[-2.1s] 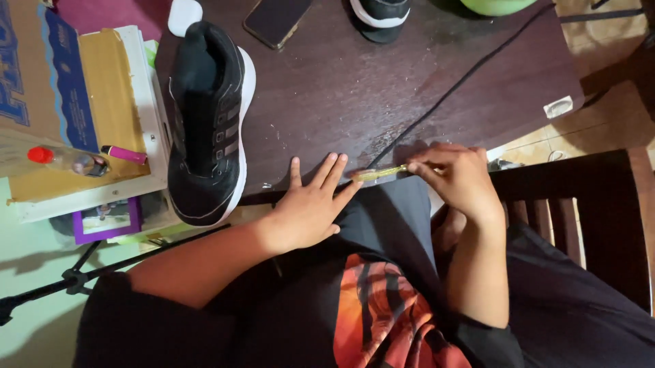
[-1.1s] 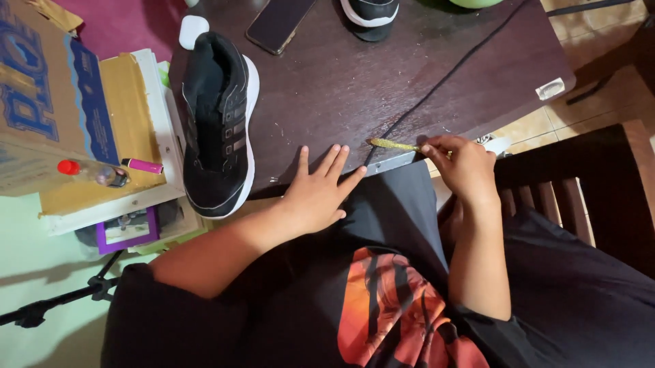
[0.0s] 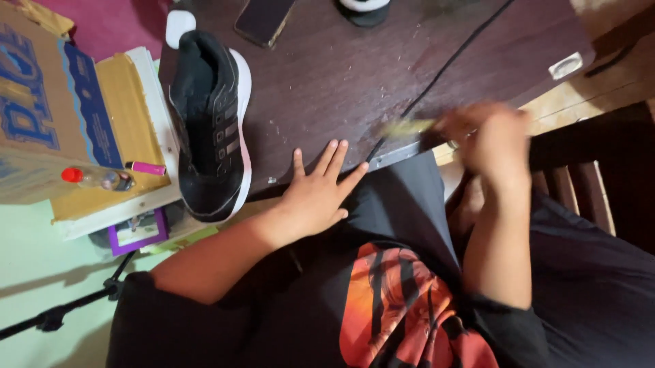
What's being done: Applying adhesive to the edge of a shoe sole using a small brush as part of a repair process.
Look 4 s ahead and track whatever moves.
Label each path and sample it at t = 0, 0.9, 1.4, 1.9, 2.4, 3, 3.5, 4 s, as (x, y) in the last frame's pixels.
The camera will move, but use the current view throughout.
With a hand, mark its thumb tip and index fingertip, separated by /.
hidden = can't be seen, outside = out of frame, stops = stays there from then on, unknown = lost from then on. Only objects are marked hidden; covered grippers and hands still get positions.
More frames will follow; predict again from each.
yellow toothbrush: (422, 126) (446, 112) (407, 137) (464, 93) (418, 129) (410, 130) (403, 148) (438, 117)
right hand: (439, 128)/(438, 128) (461, 116)/(462, 113) (437, 127)/(436, 124) (478, 99)/(480, 94) (439, 126)/(439, 124) (434, 126)/(434, 123) (428, 139)/(432, 137) (456, 120)/(455, 114)

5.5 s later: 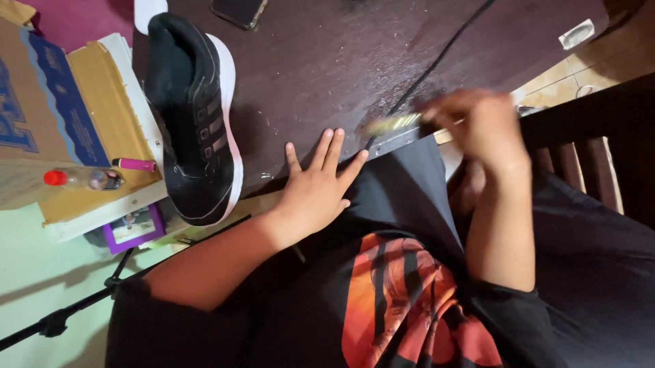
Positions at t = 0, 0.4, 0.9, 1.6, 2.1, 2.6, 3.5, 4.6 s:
yellow toothbrush: (407, 121) (445, 90) (399, 136) (429, 102) (404, 136) (424, 116) (446, 103) (423, 123)
right hand: (435, 116)/(437, 110) (461, 101)/(463, 93) (434, 122)/(435, 117) (446, 109)/(450, 104) (429, 126)/(432, 121) (440, 136)/(442, 133) (477, 125)/(463, 114) (453, 128)/(444, 120)

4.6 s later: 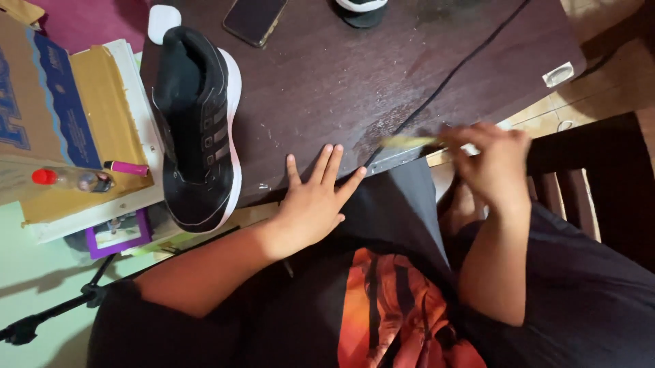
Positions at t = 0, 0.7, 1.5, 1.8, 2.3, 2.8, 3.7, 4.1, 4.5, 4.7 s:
yellow toothbrush: (420, 141) (402, 155) (423, 134) (429, 128) (419, 132) (401, 150) (423, 139) (404, 151) (436, 121) (404, 159)
right hand: (448, 147)/(440, 140) (438, 151)/(429, 143) (443, 142)/(434, 137) (452, 140)/(443, 130) (447, 138)/(439, 132) (434, 146)/(432, 138) (445, 144)/(439, 138) (439, 151)/(429, 140) (451, 137)/(449, 128) (434, 152)/(429, 145)

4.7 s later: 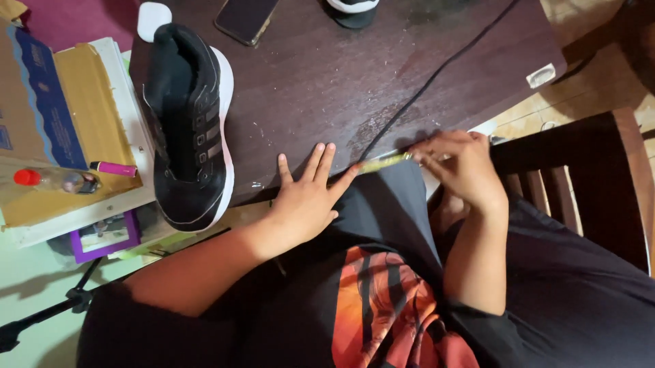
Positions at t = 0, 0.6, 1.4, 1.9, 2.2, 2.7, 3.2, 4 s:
yellow toothbrush: (395, 159) (417, 137) (386, 161) (402, 149) (398, 153) (416, 124) (398, 154) (402, 153)
left hand: (334, 216)/(355, 170) (346, 225)/(363, 183) (340, 228)/(362, 188) (341, 228)/(362, 188) (341, 227)/(362, 187) (341, 227)/(361, 183) (342, 223)/(358, 180) (346, 222)/(361, 178)
right hand: (424, 153)/(420, 145) (432, 142)/(433, 134) (412, 155)/(410, 148) (420, 151)/(423, 145) (418, 157)/(419, 149) (433, 144)/(431, 135) (424, 152)/(421, 144) (427, 155)/(425, 151)

